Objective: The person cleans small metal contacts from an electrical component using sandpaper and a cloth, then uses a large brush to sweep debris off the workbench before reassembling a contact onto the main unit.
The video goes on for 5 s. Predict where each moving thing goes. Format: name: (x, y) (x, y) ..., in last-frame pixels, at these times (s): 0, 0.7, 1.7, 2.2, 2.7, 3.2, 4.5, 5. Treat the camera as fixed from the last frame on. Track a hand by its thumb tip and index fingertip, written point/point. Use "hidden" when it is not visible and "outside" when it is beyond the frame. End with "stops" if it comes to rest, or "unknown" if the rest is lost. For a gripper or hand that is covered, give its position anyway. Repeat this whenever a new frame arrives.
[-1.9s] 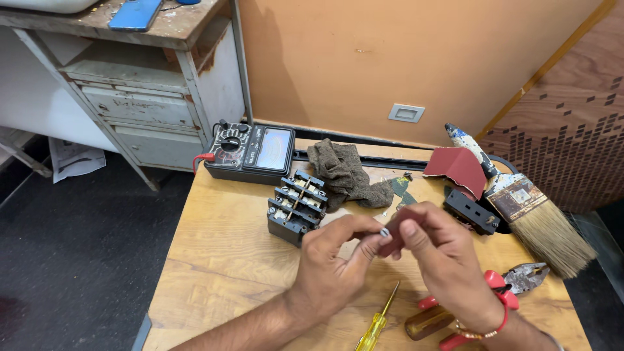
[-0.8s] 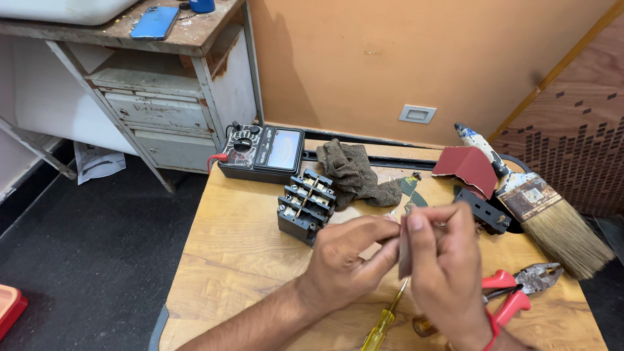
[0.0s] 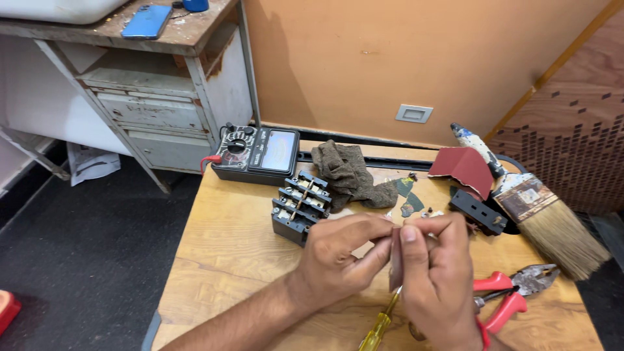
small folded red-brown sandpaper piece: (396, 259) (414, 252) (399, 250) (396, 256) (398, 250) (400, 251) (405, 239) (424, 245)
left hand: (394, 246)/(392, 235) (396, 248)/(394, 238) (393, 250)/(394, 238) (391, 249)/(390, 238) (393, 251)/(391, 242) (395, 247)/(391, 242) (402, 247)/(402, 243) (400, 243)/(395, 232)
right hand: (412, 225)/(415, 226) (425, 219)/(416, 238) (412, 218)/(410, 230) (410, 223)/(409, 233) (410, 221)/(411, 231) (410, 224)/(416, 231) (419, 212)/(423, 210) (448, 217)/(454, 209)

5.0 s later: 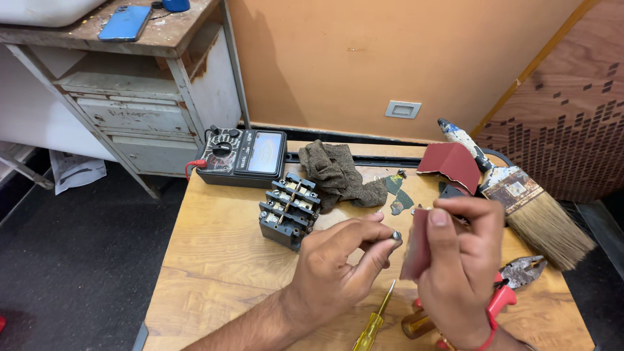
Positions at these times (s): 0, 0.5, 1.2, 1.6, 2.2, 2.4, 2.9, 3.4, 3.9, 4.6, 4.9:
small silver metal contact: (396, 236) hidden hidden (393, 234) (383, 227) (383, 226) (387, 237) (392, 248) (393, 243) (395, 237) (396, 235)
small folded red-brown sandpaper piece: (416, 245) (398, 243) (395, 245) (433, 224) (392, 250) (392, 252) (390, 246) (394, 234) (386, 244) (399, 241) (411, 241)
left hand: (393, 243)/(387, 233) (391, 246)/(388, 242) (388, 252)/(396, 242) (384, 242)/(391, 240) (375, 229)/(386, 233) (376, 232)/(385, 235) (375, 230)/(379, 230) (383, 251)/(386, 249) (380, 242)/(384, 245) (387, 242)/(392, 229) (387, 244)/(390, 231)
right hand: (440, 216)/(445, 207) (409, 215)/(415, 206) (410, 218)/(417, 210) (442, 189)/(427, 179) (391, 228)/(390, 224) (392, 227)/(385, 225) (395, 213)/(386, 212) (403, 200)/(395, 196) (398, 213)/(398, 202) (406, 204)/(395, 208) (423, 199)/(411, 206)

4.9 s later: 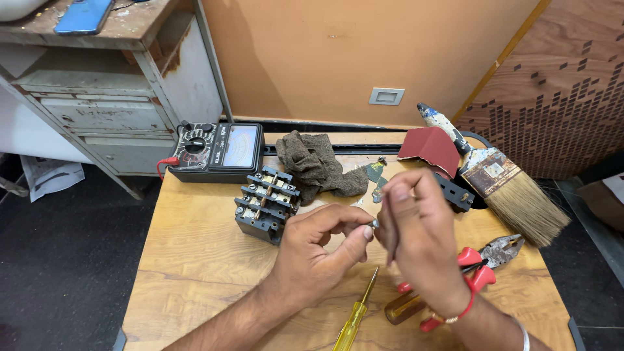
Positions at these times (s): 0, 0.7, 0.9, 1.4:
small folded red-brown sandpaper piece: (390, 229) (369, 240) (371, 234) (403, 212)
left hand: (366, 234)/(369, 221) (363, 232)/(369, 230) (367, 248)/(374, 244) (359, 234)/(362, 230)
right hand: (400, 186)/(389, 195) (380, 201)/(378, 205) (377, 192)/(373, 201) (412, 173)/(401, 180)

